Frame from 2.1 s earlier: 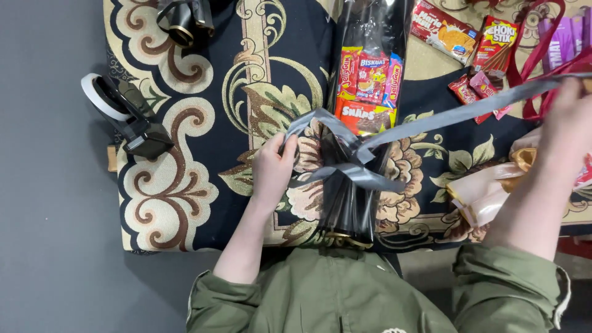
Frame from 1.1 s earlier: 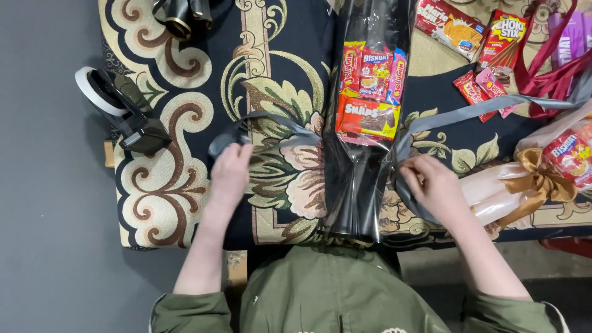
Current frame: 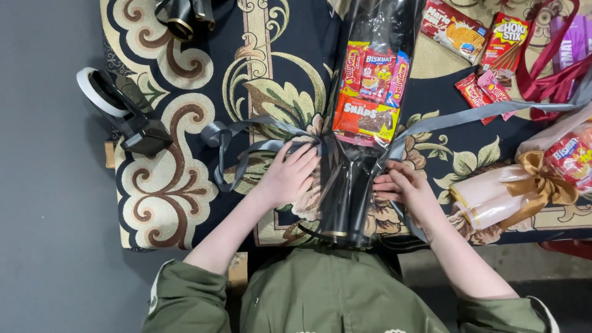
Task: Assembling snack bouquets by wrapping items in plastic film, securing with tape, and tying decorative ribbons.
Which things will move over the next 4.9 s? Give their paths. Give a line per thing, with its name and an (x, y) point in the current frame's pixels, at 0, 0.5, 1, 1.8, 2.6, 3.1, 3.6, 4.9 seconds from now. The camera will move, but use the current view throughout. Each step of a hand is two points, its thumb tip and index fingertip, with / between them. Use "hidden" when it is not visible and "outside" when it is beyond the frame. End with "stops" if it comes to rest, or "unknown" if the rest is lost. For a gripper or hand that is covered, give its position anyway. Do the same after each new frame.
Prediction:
gray satin ribbon: (250, 134) (254, 133) (265, 132) (419, 146) (440, 65) (438, 93) (399, 118) (346, 142)
left hand: (313, 177)/(318, 156) (338, 195)/(347, 201) (334, 191)/(337, 181) (290, 127)/(292, 110) (419, 95)/(422, 93) (405, 90)/(421, 80) (391, 90)/(414, 101) (317, 143)/(313, 138)
right hand: (394, 169)/(388, 162) (383, 172)/(376, 166) (380, 176)/(378, 171) outside/(568, 125) (476, 8)/outside (417, 118)/(423, 109) (421, 99)/(408, 91) (377, 146)/(377, 143)

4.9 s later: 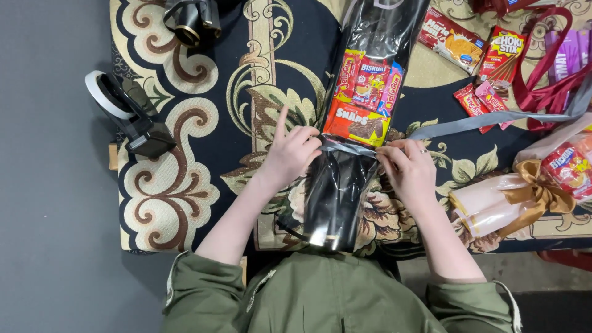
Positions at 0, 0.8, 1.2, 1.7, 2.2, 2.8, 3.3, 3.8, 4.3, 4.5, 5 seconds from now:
gray satin ribbon: (350, 148) (346, 147) (344, 145) (344, 151) (344, 150) (345, 149) (348, 151) (348, 151) (355, 147) (356, 144) (365, 141)
left hand: (321, 149)/(317, 144) (286, 127)/(291, 132) (260, 125)/(267, 130) (268, 130)/(270, 131) (324, 143)/(320, 144) (319, 138)/(318, 141) (314, 137)/(313, 141) (311, 138)/(309, 141) (334, 137)/(339, 139) (348, 137)/(356, 131) (357, 143)/(365, 135)
right hand: (380, 153)/(379, 150) (402, 166)/(402, 164) (421, 167)/(421, 169) (420, 171)/(421, 172) (407, 165)/(405, 150) (374, 162)/(375, 159) (385, 163)/(384, 164) (388, 166)/(389, 165) (410, 153)/(407, 160) (392, 144)/(386, 144) (369, 146)/(369, 136)

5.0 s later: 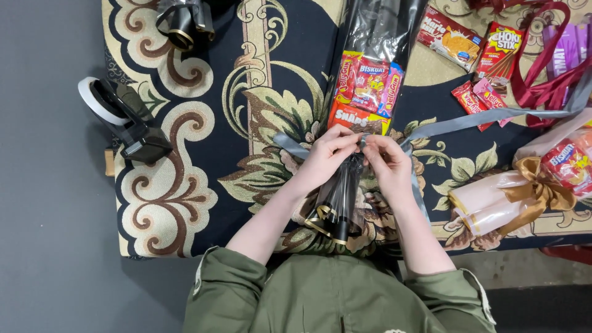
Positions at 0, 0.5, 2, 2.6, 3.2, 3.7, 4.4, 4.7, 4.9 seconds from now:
gray satin ribbon: (362, 143) (357, 142) (355, 158) (356, 151) (353, 153) stops
left hand: (354, 146)/(362, 138) (357, 140)/(361, 137) (355, 160)/(360, 157) (351, 151)/(349, 153) (334, 153)/(332, 149) (327, 148)/(322, 149) (310, 148)/(311, 153) (299, 147)/(301, 141) (324, 149)/(324, 148)
right hand: (366, 149)/(366, 138) (365, 150)/(374, 138) (360, 157)/(361, 151) (365, 155)/(368, 152) (376, 171)/(376, 165) (391, 169)/(393, 163) (391, 166)/(391, 165) (393, 167)/(400, 158) (380, 168)/(381, 161)

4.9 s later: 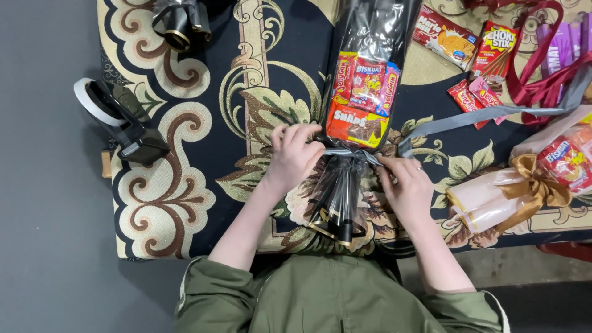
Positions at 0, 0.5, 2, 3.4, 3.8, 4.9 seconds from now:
snack bouquet in black and clear film: (361, 106) (362, 102) (357, 110) (319, 128) (348, 42) (362, 110)
gray satin ribbon: (352, 154) (349, 153) (349, 162) (239, 229) (215, 43) (376, 34)
left hand: (323, 147)/(323, 146) (339, 206)/(330, 197) (296, 178)/(302, 176) (258, 159)/(261, 156) (216, 116)/(211, 65) (320, 143)/(317, 127)
right hand: (380, 166)/(381, 159) (376, 150)/(376, 163) (407, 140)/(408, 122) (391, 142)/(398, 56) (406, 95)/(451, 33) (421, 141)/(424, 133)

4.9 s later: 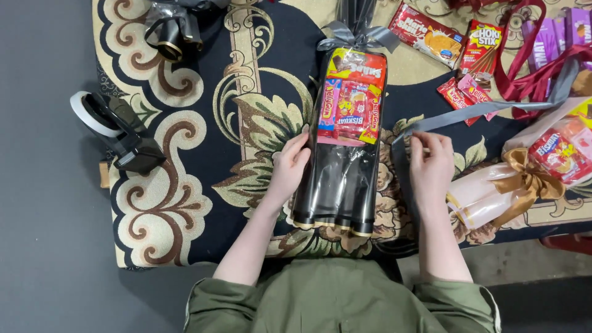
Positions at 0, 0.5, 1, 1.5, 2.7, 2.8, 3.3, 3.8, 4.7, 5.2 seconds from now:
snack bouquet in black and clear film: (350, 113) (350, 113) (350, 113) (350, 113) (350, 113) (350, 113) (350, 113) (351, 79) (368, 64) (363, 60)
gray satin ribbon: (450, 117) (377, 206) (325, 230) (328, 230) (343, 236) (356, 236) (303, 206) (335, 191) (315, 114) (297, 100)
left hand: (310, 148)/(307, 131) (359, 242)/(371, 225) (255, 219)/(252, 221) (262, 202)/(268, 194) (305, 220)/(303, 217) (307, 222)/(306, 221) (305, 209)/(301, 209) (310, 181)/(306, 179) (314, 121)/(323, 104) (354, 158)/(360, 153)
right hand: (410, 140)/(412, 133) (398, 236)/(392, 240) (373, 232)/(383, 223) (378, 210)/(380, 206) (381, 246)/(382, 242) (391, 241)/(390, 238) (395, 199)/(400, 195) (341, 188)/(344, 166) (397, 184)/(401, 168) (410, 172)/(419, 174)

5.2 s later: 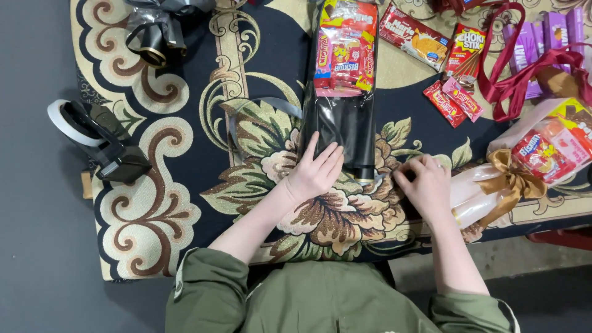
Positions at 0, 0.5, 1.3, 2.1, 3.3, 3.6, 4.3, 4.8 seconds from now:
snack bouquet in black and clear film: (344, 65) (347, 93) (348, 87) (343, 95) stops
gray satin ribbon: (282, 105) (386, 133) (400, 126) (391, 113) (342, 89) (354, 103) (353, 120) (343, 125)
left hand: (338, 160)/(344, 155) (318, 180)/(331, 170) (268, 60)/(273, 62) (293, 96)/(291, 95) (358, 125)/(360, 127) (366, 120)/(353, 129) (337, 112)/(355, 116) (308, 124)/(313, 119)
right hand: (395, 173)/(403, 174) (405, 106)/(412, 93) (381, 167)/(387, 176) (416, 99)/(414, 99) (344, 107)/(349, 105) (368, 137)/(367, 138) (361, 123)/(361, 108) (400, 121)/(391, 122)

